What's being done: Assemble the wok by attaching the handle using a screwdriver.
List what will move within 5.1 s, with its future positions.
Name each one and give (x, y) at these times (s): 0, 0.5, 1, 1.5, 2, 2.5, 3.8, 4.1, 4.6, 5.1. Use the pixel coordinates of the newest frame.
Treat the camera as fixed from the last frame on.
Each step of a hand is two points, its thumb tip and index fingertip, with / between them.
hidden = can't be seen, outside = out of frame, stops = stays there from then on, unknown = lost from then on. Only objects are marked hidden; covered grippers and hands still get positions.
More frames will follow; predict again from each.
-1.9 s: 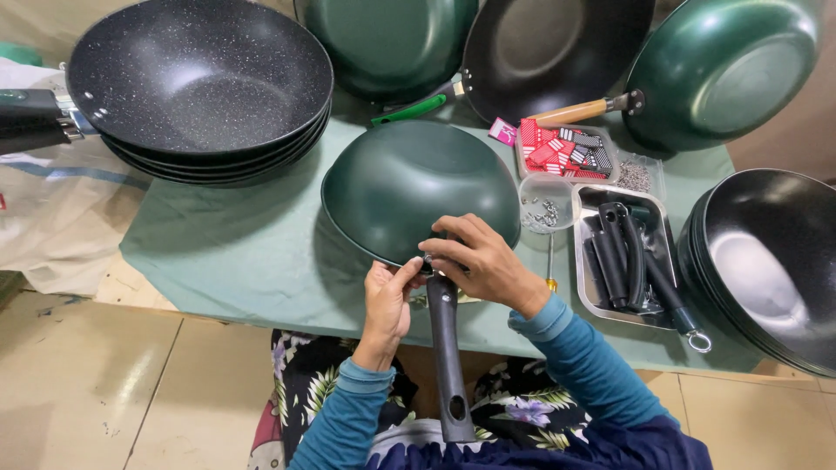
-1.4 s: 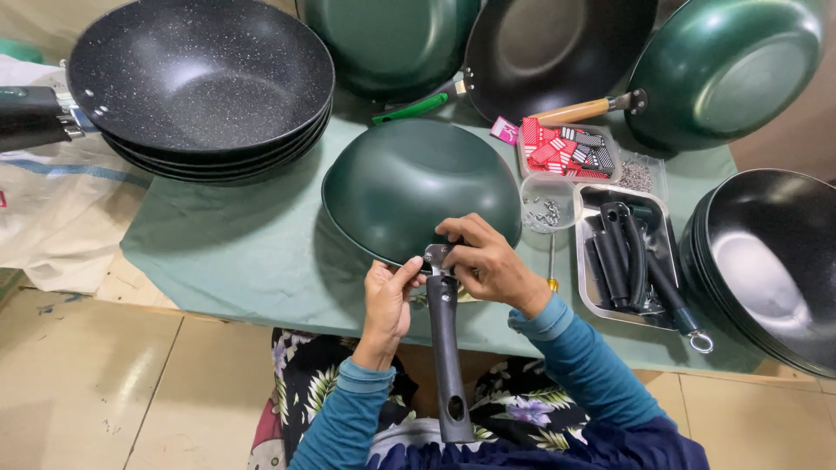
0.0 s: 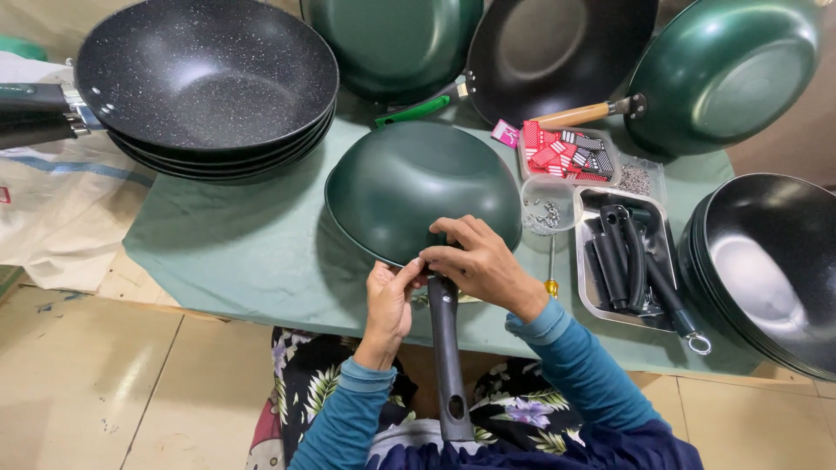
green wok with black interior and handle: (423, 195) (421, 192) (413, 198) (418, 204) (430, 202) (428, 183) (372, 193) (412, 223) (437, 233) (445, 238)
yellow-handled screwdriver: (551, 275) (551, 275) (551, 275) (551, 275) (551, 275) (551, 275) (551, 275) (551, 275) (564, 285) (592, 337)
green patterned rag: (419, 298) (419, 298) (419, 298) (419, 298) (419, 298) (419, 298) (496, 271) (526, 269) (543, 302) (543, 302)
left hand: (422, 257)/(410, 254) (418, 257)/(405, 254) (395, 262)/(382, 259) (390, 274)/(380, 273) (366, 274)/(313, 227) (348, 246)/(321, 195) (322, 280)/(308, 269) (351, 283)/(341, 272) (366, 267)/(361, 267) (360, 238)/(369, 245)
right hand: (429, 256)/(427, 255) (425, 253)/(426, 255) (504, 269)/(485, 275) (495, 259)/(493, 263) (502, 249)/(496, 263) (496, 231)/(476, 222) (509, 255)/(510, 245) (538, 262)/(541, 255) (539, 311)/(553, 286) (605, 373)/(608, 349)

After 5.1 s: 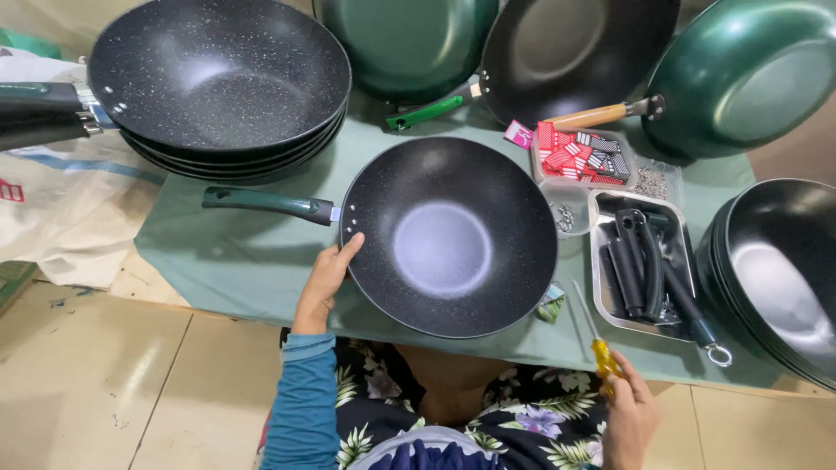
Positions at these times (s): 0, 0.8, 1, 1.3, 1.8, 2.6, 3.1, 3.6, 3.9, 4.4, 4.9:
yellow-handled screwdriver: (597, 342) hidden (302, 208) (295, 209) (316, 208) (330, 194) (335, 195) (341, 193) (336, 193) (337, 198) (328, 198)
left hand: (362, 235)/(371, 243) (358, 228)/(359, 216) (356, 225)/(357, 214) (354, 225)/(353, 213) (351, 223)/(352, 214) (346, 223)/(346, 211) stops
right hand: (611, 378)/(614, 353) (502, 268)/(501, 231) (470, 232)/(469, 211) (446, 230)/(448, 213) (446, 227)/(447, 212) (452, 221)/(450, 193) (459, 222)/(450, 195) (466, 206)/(463, 187) (471, 202)/(469, 182) (468, 206)/(469, 187) (470, 206)/(471, 190)

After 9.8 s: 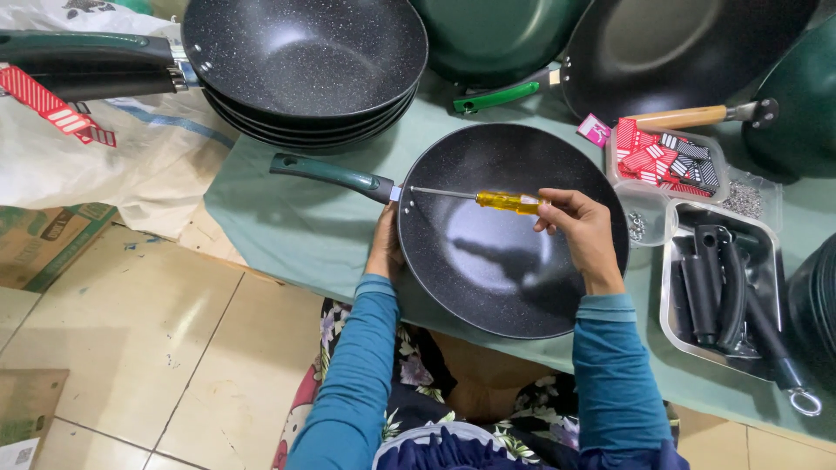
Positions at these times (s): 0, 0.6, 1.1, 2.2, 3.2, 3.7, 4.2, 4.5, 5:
left hand: (409, 202)/(407, 189) (408, 201)/(408, 192) (405, 205)/(405, 192) (402, 206)/(403, 195) (402, 208)/(402, 195) (399, 210)/(400, 200) (399, 213)/(402, 205) (401, 208)/(406, 202) (399, 217)/(409, 212)

